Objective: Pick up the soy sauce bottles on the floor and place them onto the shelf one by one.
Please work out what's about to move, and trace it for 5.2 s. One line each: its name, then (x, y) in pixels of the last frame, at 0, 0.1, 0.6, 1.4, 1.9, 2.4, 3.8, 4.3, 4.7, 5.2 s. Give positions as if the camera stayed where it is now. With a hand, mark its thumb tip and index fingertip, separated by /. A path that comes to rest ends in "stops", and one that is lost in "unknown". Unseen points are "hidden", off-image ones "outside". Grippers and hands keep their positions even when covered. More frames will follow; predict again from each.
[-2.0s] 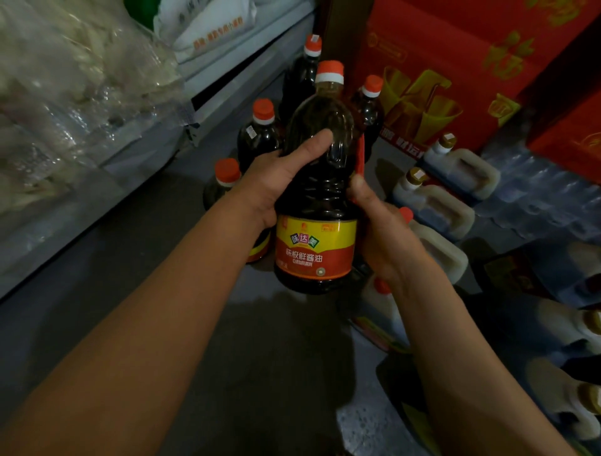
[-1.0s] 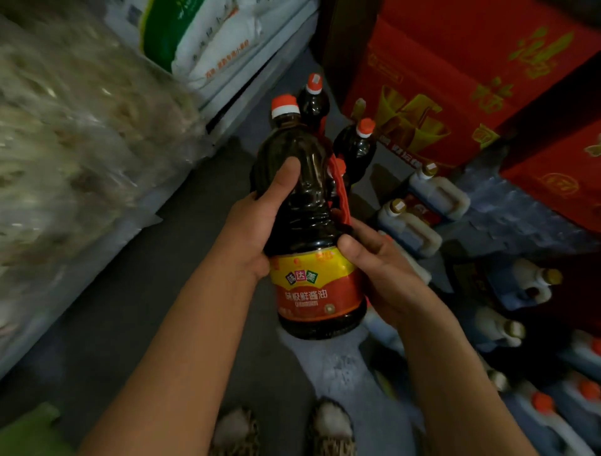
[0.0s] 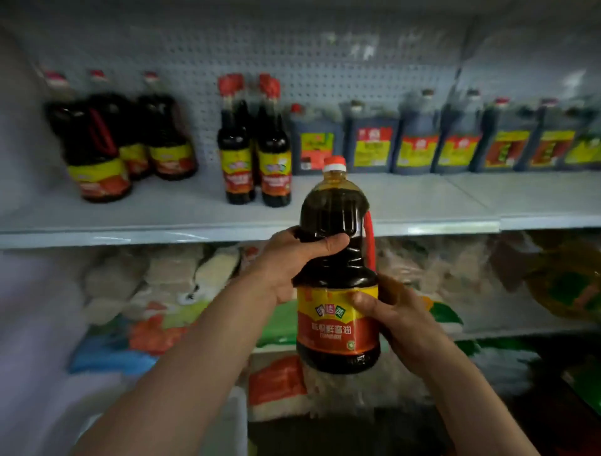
large soy sauce bottle with red handle: (337, 273) (281, 244) (131, 164) (146, 145) (170, 139) (193, 134) (199, 127) stops
left hand: (356, 247)/(339, 240) (287, 219)/(286, 213) (119, 142)/(124, 128) (136, 137)/(135, 124) (161, 131)/(155, 118) (193, 133)/(183, 117) (189, 158)/(194, 155) (183, 151)/(194, 161) (175, 162)/(178, 161) (333, 260)/(320, 236)
right hand: (350, 301)/(347, 273) (282, 270)/(292, 245) (135, 194)/(150, 167) (131, 169)/(160, 149) (166, 168)/(189, 153) (188, 157)/(201, 156) (206, 154)/(205, 161) (189, 150)/(205, 161) (201, 178)/(216, 177) (362, 260)/(389, 246)

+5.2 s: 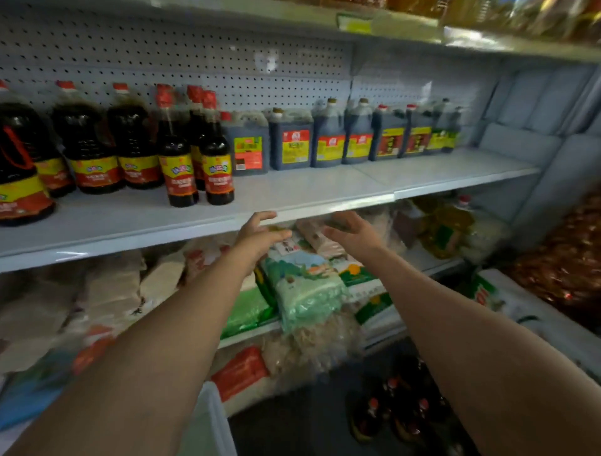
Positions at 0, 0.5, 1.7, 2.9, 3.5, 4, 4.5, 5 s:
large soy sauce bottle with red handle: (367, 418) (367, 418) (367, 418) (370, 415) (367, 439) (369, 394) (369, 335) (305, 278)
left hand: (293, 232)/(279, 217) (399, 288)/(386, 264) (375, 404)/(369, 387) (374, 417)/(376, 400) (374, 406)/(366, 410) (376, 377)/(368, 382) (376, 311)/(356, 309) (307, 242)/(284, 245)
right hand: (315, 227)/(330, 218) (434, 296)/(443, 270) (392, 424)/(397, 429) (369, 427)/(373, 424) (376, 430)/(373, 437) (385, 370)/(377, 396) (376, 318)/(363, 330) (313, 320)/(301, 283)

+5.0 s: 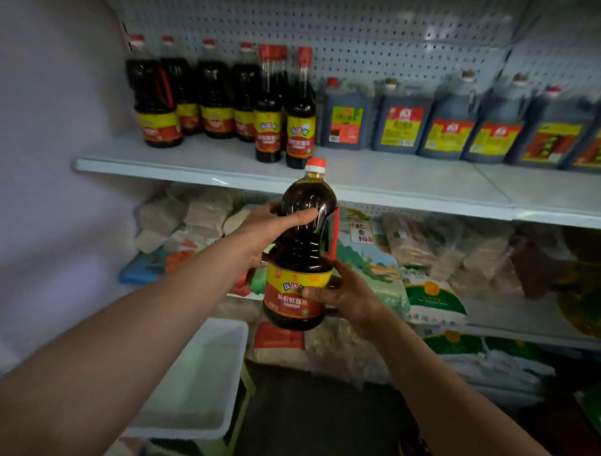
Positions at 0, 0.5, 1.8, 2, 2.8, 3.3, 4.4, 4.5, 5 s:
large soy sauce bottle with red handle: (301, 249) (199, 151) (167, 84) (168, 85) (159, 81) hidden hidden hidden hidden
left hand: (320, 213)/(304, 212) (224, 121)/(223, 132) (185, 81)/(184, 75) (186, 83)/(185, 76) (304, 175)/(302, 141) (436, 292)/(437, 249) (449, 431)/(454, 414) (450, 448)/(451, 431) outside
right hand: (302, 297)/(312, 258) (224, 202)/(234, 186) (190, 132)/(209, 120) (192, 135)/(210, 123) (347, 191)/(372, 157) (506, 332)/(546, 293) outside outside outside

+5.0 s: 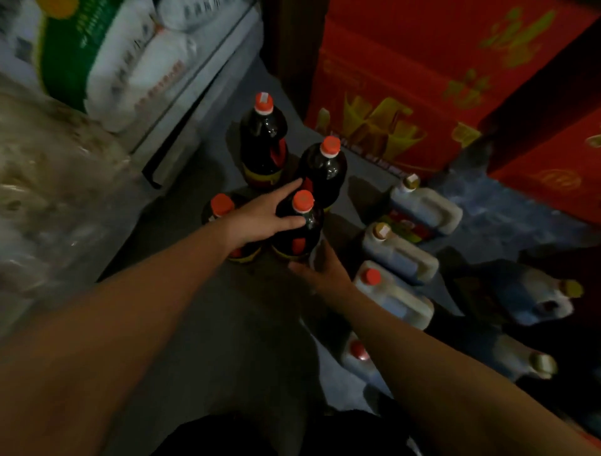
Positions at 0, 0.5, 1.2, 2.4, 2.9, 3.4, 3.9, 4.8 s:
large soy sauce bottle with red handle: (298, 228) (308, 233) (299, 240) (291, 201) (289, 182) hidden hidden hidden
left hand: (302, 220)/(300, 182) (331, 232)/(319, 197) (328, 214)/(305, 199) (294, 167)/(294, 171) (294, 136)/(290, 136) unknown
right hand: (286, 262)/(315, 235) (286, 260)/(324, 224) (296, 252)/(312, 233) (310, 237)/(308, 211) (311, 224)/(310, 203) unknown

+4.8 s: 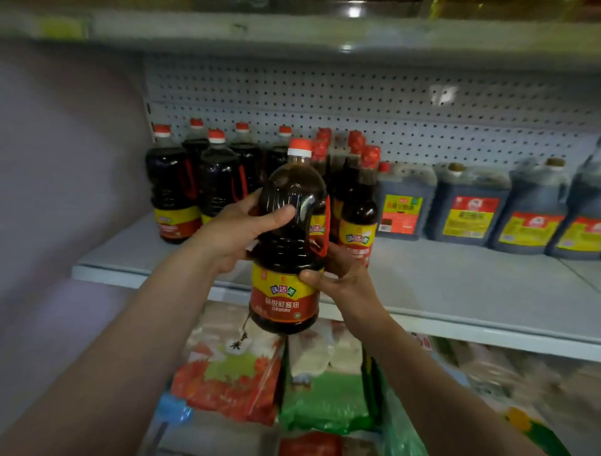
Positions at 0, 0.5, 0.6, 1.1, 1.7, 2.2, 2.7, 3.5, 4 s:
large soy sauce bottle with red handle: (290, 242) (246, 223) (245, 220) (251, 212) (254, 210) (264, 201) (271, 193) stops
left hand: (297, 210)/(286, 188) (241, 213)/(234, 182) (239, 211)/(232, 181) (251, 198)/(238, 184) (254, 199)/(243, 198) (266, 192)/(256, 199) (268, 181)/(258, 197) (333, 235)/(326, 238) outside/(551, 316)
right hand: (299, 273)/(309, 244) (254, 257)/(266, 228) (254, 254)/(266, 225) (258, 240)/(274, 220) (262, 243)/(281, 231) (268, 232)/(284, 221) (270, 224)/(281, 215) (370, 254)/(383, 239) outside

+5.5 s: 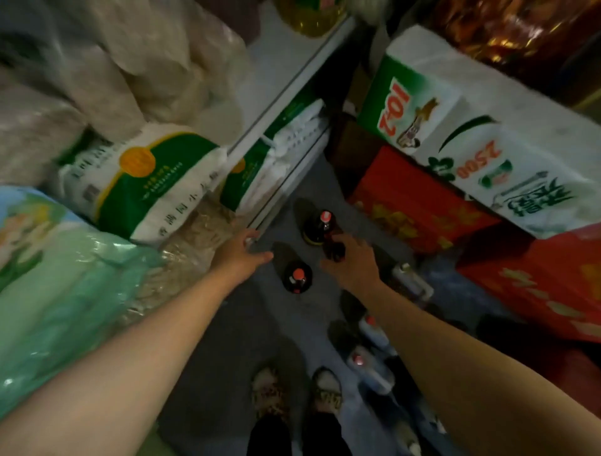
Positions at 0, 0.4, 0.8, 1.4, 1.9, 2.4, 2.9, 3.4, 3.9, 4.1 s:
large soy sauce bottle with red handle: (297, 277) (297, 277) (297, 277) (308, 263) (303, 264) (299, 323) (293, 318) (236, 454) hidden hidden
left hand: (273, 256)/(258, 233) (292, 284)/(286, 265) (305, 282)/(302, 262) (314, 251)/(309, 242) (298, 248)/(294, 244) (296, 292)/(292, 291) (291, 330)/(282, 285) outside/(220, 441) unknown
right hand: (318, 261)/(334, 240) (314, 290)/(325, 281) (307, 293)/(315, 284) (318, 271)/(322, 267) (314, 263)/(313, 267) (313, 313)/(313, 324) (318, 308)/(306, 322) outside/(261, 455) unknown

